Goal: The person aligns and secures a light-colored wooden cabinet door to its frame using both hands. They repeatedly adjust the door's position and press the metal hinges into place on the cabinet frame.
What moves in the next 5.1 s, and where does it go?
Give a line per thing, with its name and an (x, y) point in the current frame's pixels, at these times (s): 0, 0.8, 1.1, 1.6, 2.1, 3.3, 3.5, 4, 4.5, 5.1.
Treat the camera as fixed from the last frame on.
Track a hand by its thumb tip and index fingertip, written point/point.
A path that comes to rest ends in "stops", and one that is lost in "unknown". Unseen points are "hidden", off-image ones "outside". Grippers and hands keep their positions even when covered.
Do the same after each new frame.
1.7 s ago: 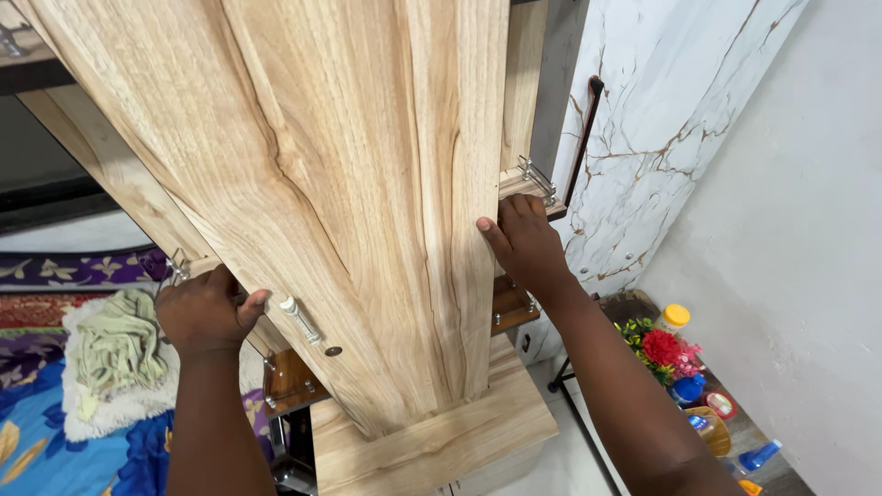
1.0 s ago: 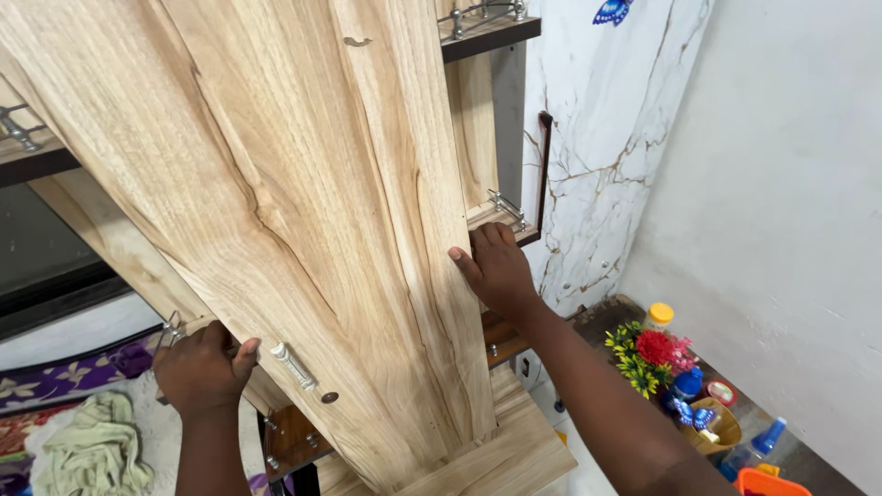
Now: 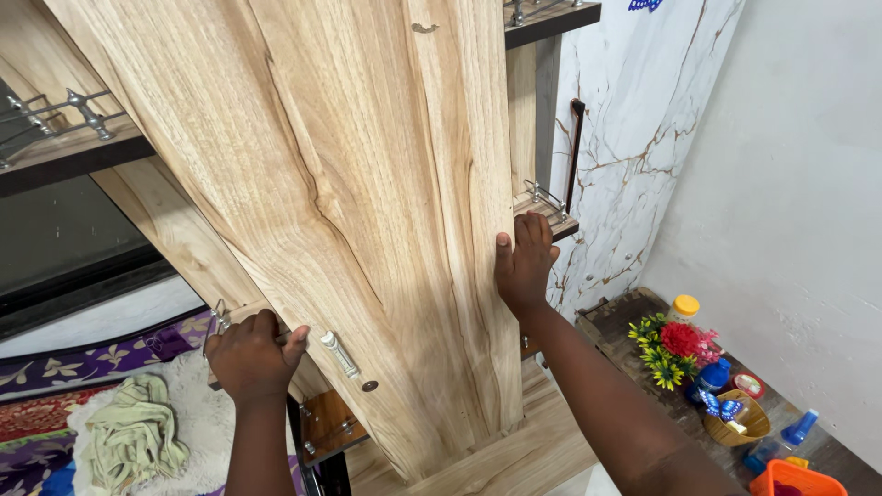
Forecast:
left hand: (310, 321)/(273, 338) (314, 325)/(277, 337) (313, 328)/(279, 338) (315, 328)/(281, 345) (317, 331)/(283, 346) (313, 333)/(279, 354) (314, 336)/(280, 358) (317, 333)/(282, 359) (320, 331)/(279, 348) (314, 338)/(274, 351)
right hand: (501, 235)/(512, 221) (503, 239)/(514, 222) (503, 242)/(514, 225) (502, 243)/(517, 224) (500, 243)/(510, 223) (497, 246)/(513, 219) (496, 243)/(511, 217) (491, 232)/(498, 211) (492, 235)/(505, 208) (485, 238)/(500, 222)

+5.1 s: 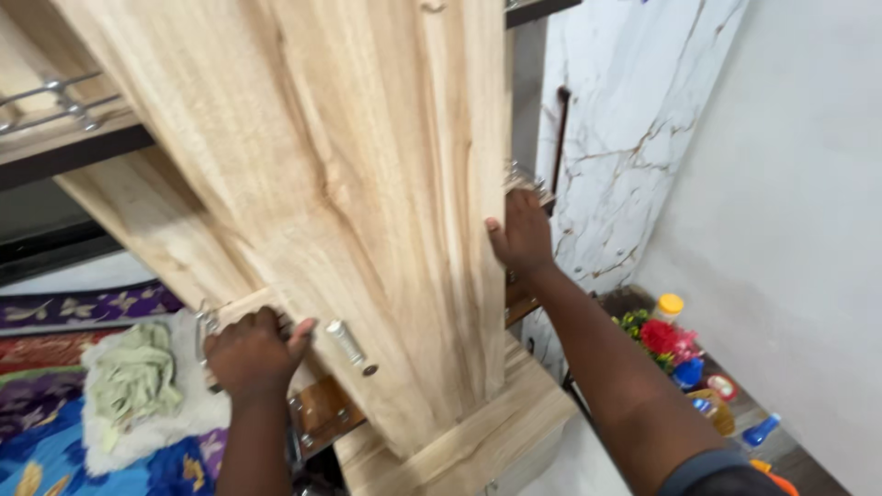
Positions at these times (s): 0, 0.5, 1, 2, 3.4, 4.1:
tall light wooden cabinet with side shelves: (389, 201) (385, 195) (380, 195) (364, 192) (366, 193) (375, 191)
left hand: (313, 318)/(272, 330) (311, 315)/(271, 334) (306, 317)/(264, 338) (290, 311)/(253, 328) (292, 313)/(258, 344) (299, 321)/(263, 350)

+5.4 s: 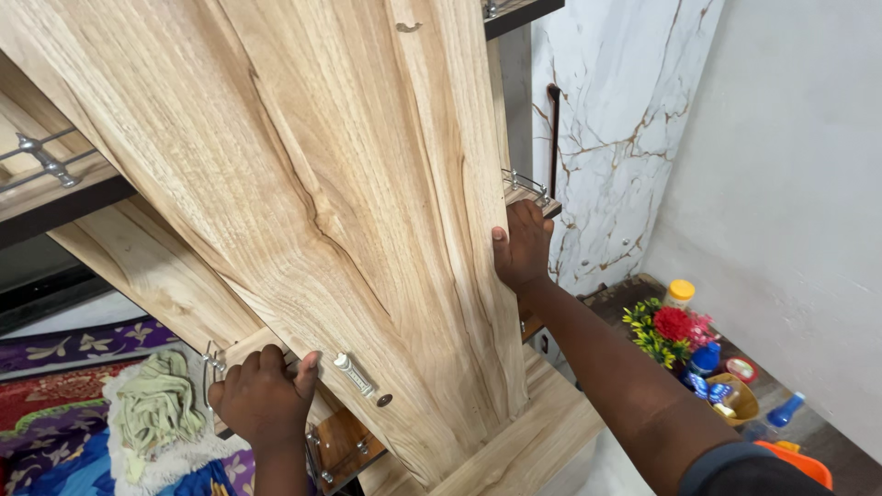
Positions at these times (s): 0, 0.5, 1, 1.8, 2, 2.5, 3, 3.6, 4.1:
right hand: (493, 226)/(496, 221) (493, 222)/(494, 216) (492, 221)/(498, 216) (495, 226)/(505, 225) (497, 234)/(507, 230) (494, 241)/(507, 227) (499, 237)/(509, 221) (502, 240)/(510, 222) (505, 244)/(513, 224)

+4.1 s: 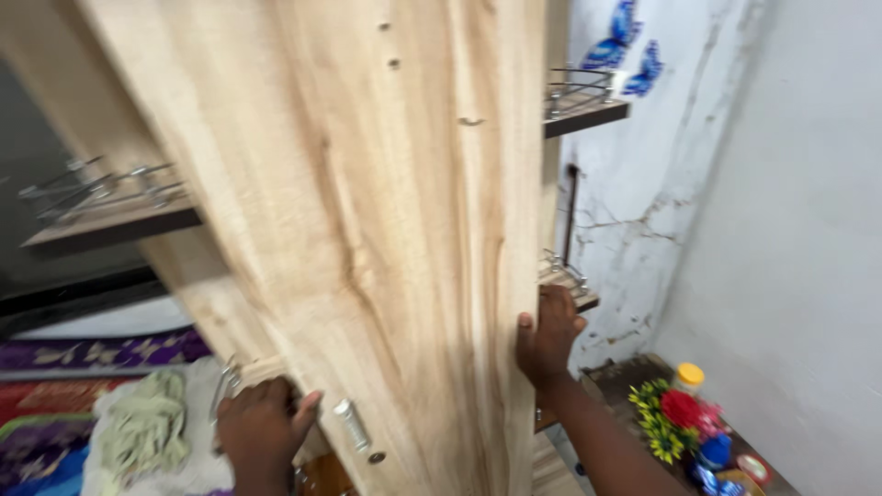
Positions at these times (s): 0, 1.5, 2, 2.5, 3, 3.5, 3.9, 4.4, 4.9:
tall light wooden cabinet with side shelves: (409, 287) (431, 274) (434, 269) (426, 272) (424, 284) (425, 289) (425, 286) stops
left hand: (319, 393)/(290, 403) (336, 393)/(300, 397) (338, 393)/(300, 395) (334, 392)/(298, 391) (330, 395)/(296, 397) (327, 406)/(291, 404) (329, 401)/(294, 397) stops
right hand: (521, 313)/(531, 294) (532, 321)/(538, 301) (535, 324)/(541, 302) (526, 324)/(534, 301) stops

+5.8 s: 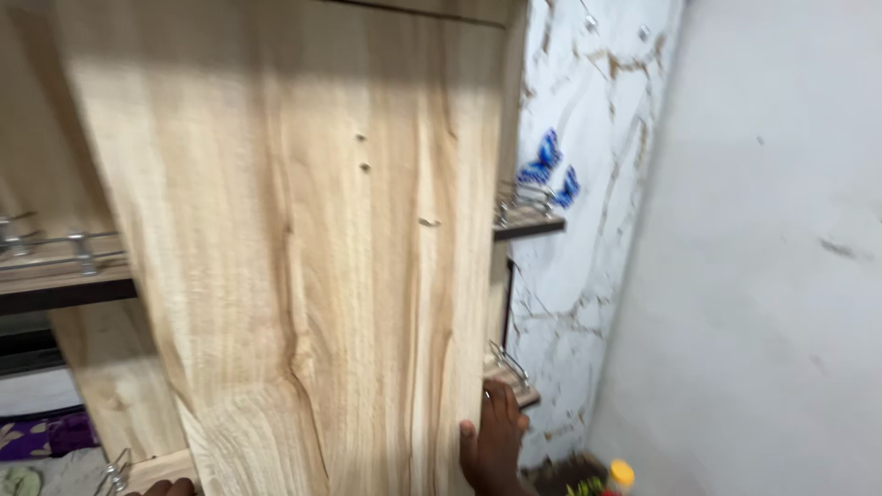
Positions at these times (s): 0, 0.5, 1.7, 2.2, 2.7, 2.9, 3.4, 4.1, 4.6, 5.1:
left hand: (246, 490)/(212, 473) outside/(188, 490) outside outside outside (235, 494)/outside (172, 278)/(82, 270) (183, 270)/(105, 276) (185, 267)/(100, 277) (187, 280)/(106, 276)
right hand: (461, 417)/(475, 386) (464, 414)/(474, 381) (473, 415)/(479, 384) (467, 422)/(476, 389) (459, 416)/(471, 390) (453, 416)/(472, 395) (445, 256)/(480, 217) (457, 243)/(488, 233) (457, 244)/(485, 223) (463, 236)/(491, 209)

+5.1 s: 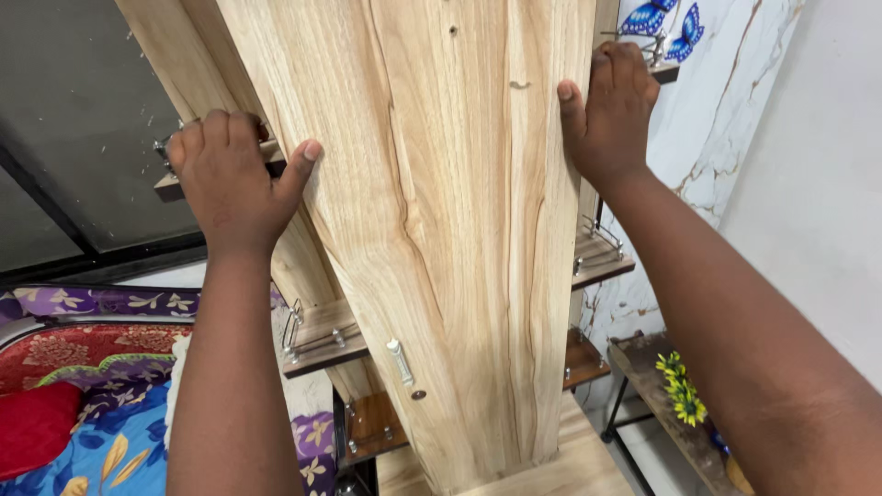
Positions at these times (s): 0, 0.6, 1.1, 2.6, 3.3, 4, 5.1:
tall light wooden cabinet with side shelves: (458, 231) (458, 233) (467, 240) (461, 238) (453, 238) (439, 240) (446, 242)
left hand: (316, 147)/(256, 149) (309, 147)/(250, 146) (229, 111)/(187, 138) (146, 169)/(179, 173) (137, 175)/(166, 172) (108, 160)/(149, 192) (348, 343)/(323, 342)
right hand: (561, 86)/(593, 54) (563, 95)/(601, 51) (581, 155)/(584, 172) (569, 218)/(560, 240) (564, 219)/(558, 237) (555, 219)/(555, 239) (551, 241)/(549, 235)

